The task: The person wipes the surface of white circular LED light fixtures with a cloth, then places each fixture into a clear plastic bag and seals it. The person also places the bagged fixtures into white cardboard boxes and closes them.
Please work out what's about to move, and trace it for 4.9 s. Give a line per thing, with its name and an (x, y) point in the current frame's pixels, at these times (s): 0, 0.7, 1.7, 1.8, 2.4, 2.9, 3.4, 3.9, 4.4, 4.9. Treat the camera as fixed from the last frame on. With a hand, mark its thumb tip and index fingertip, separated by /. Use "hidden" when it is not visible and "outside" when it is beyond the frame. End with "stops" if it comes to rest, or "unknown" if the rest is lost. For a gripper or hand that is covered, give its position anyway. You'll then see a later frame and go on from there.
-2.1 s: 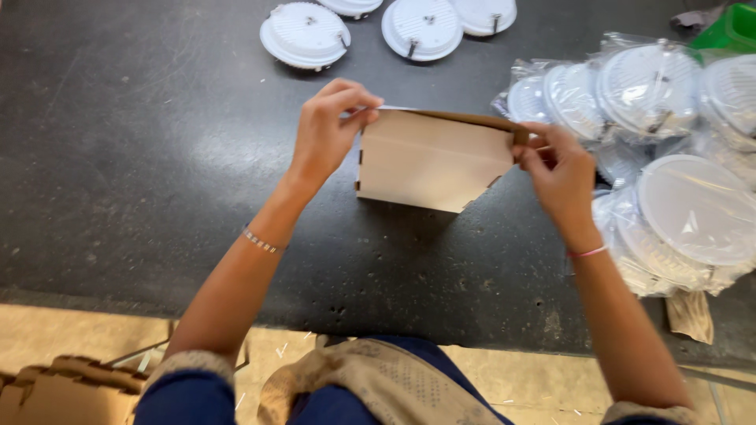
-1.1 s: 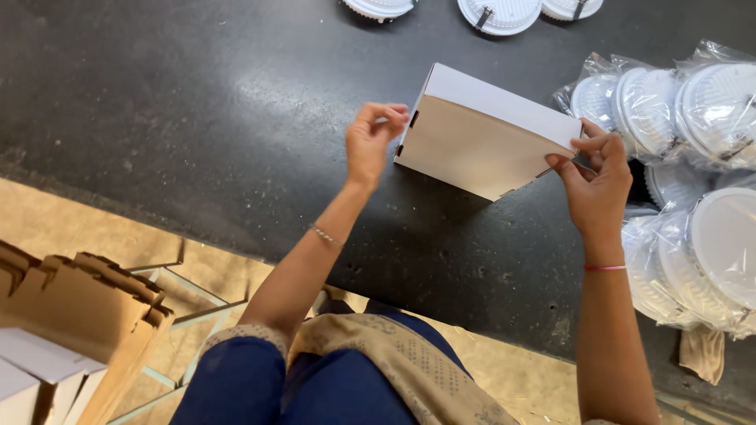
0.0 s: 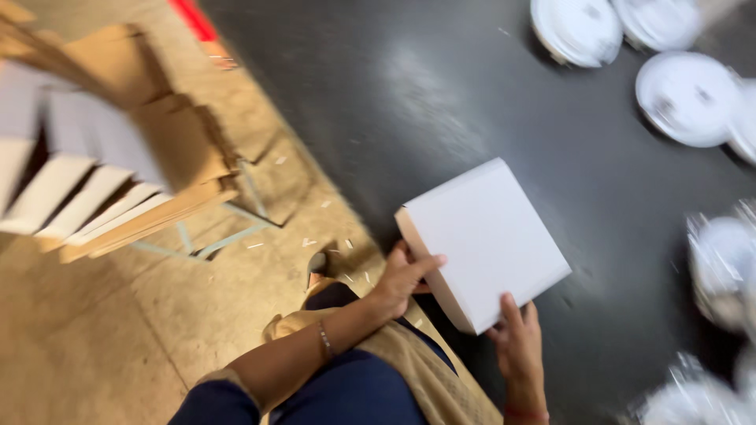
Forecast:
white cardboard box: (484, 242) (318, 5) hidden hidden hidden outside stops
white cardboard box: (19, 136) outside (417, 141) (474, 168) (542, 194) (551, 193) (551, 193) (568, 191) (515, 235) (512, 227)
bagged round white LED light: outside outside outside outside outside (618, 309) (512, 228) (512, 228) hidden hidden
left hand: (440, 255)/(423, 239) (66, 173)/(10, 151) (386, 227)/(397, 226) (432, 256)/(449, 259) (487, 293)/(506, 302) (499, 215)/(508, 211) (517, 130)/(515, 79) (575, 108)/(570, 89) (464, 192)/(472, 189) (431, 237)/(464, 199)
right hand: (510, 296)/(509, 285) (351, 32)/(365, 37) (571, 337)/(582, 334) (669, 422)/outside outside (723, 354)/(722, 341) (608, 239)/(623, 238) (675, 215)/(692, 213) (568, 298)/(565, 277) (501, 316)/(541, 280)

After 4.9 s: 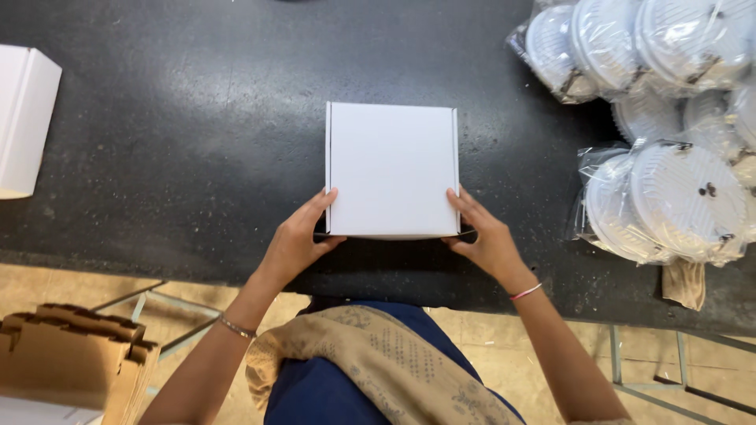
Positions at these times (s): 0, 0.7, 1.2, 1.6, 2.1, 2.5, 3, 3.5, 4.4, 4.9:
white cardboard box: (392, 171) (403, 96) (409, 84) (408, 83) (410, 82) (407, 85) (411, 84) (404, 90) (377, 189) (209, 158)
left hand: (341, 237)/(334, 188) (336, 64)/(319, 39) outside outside outside outside outside (322, 37)/(326, 25) (353, 220)/(338, 215) (158, 223)/(138, 223)
right hand: (446, 242)/(448, 190) (503, 87)/(512, 58) (513, 50)/(515, 25) (515, 60)/(519, 35) (510, 71)/(517, 45) (505, 83)/(516, 59) (505, 92)/(516, 67) (492, 114)/(505, 82) (472, 186)/(465, 178) (321, 117)/(304, 124)

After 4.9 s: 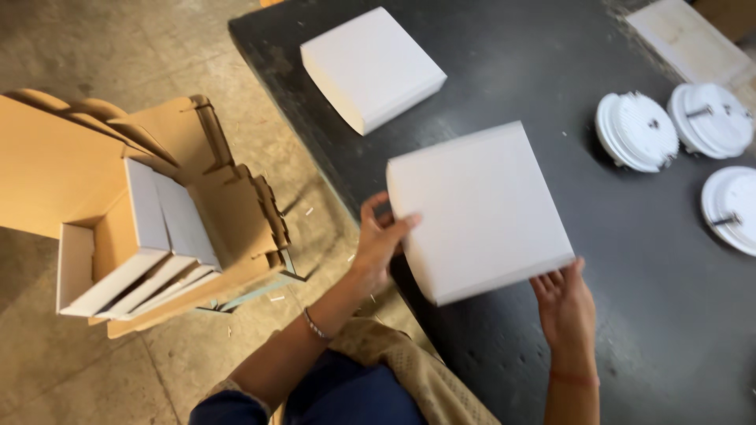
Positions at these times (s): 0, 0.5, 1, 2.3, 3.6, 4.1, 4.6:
white cardboard box: (480, 213) (386, 43) (375, 37) hidden hidden hidden hidden
left hand: (416, 219)/(389, 201) (355, 59)/(323, 61) (345, 52)/(313, 57) (349, 305)/(353, 298) outside outside outside
right hand: (584, 261)/(549, 246) (462, 49)/(453, 58) (442, 43)/(436, 57) (361, 242)/(362, 263) outside unknown

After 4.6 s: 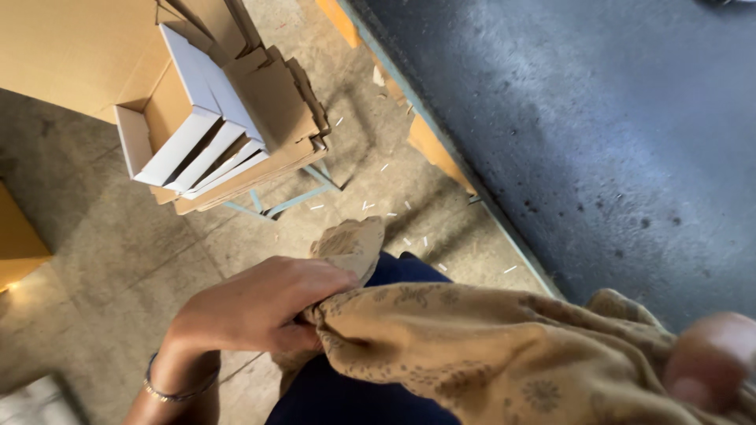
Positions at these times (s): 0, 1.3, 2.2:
left hand: (324, 343)/(356, 293) (307, 273)/(312, 246) (191, 134)/(187, 120)

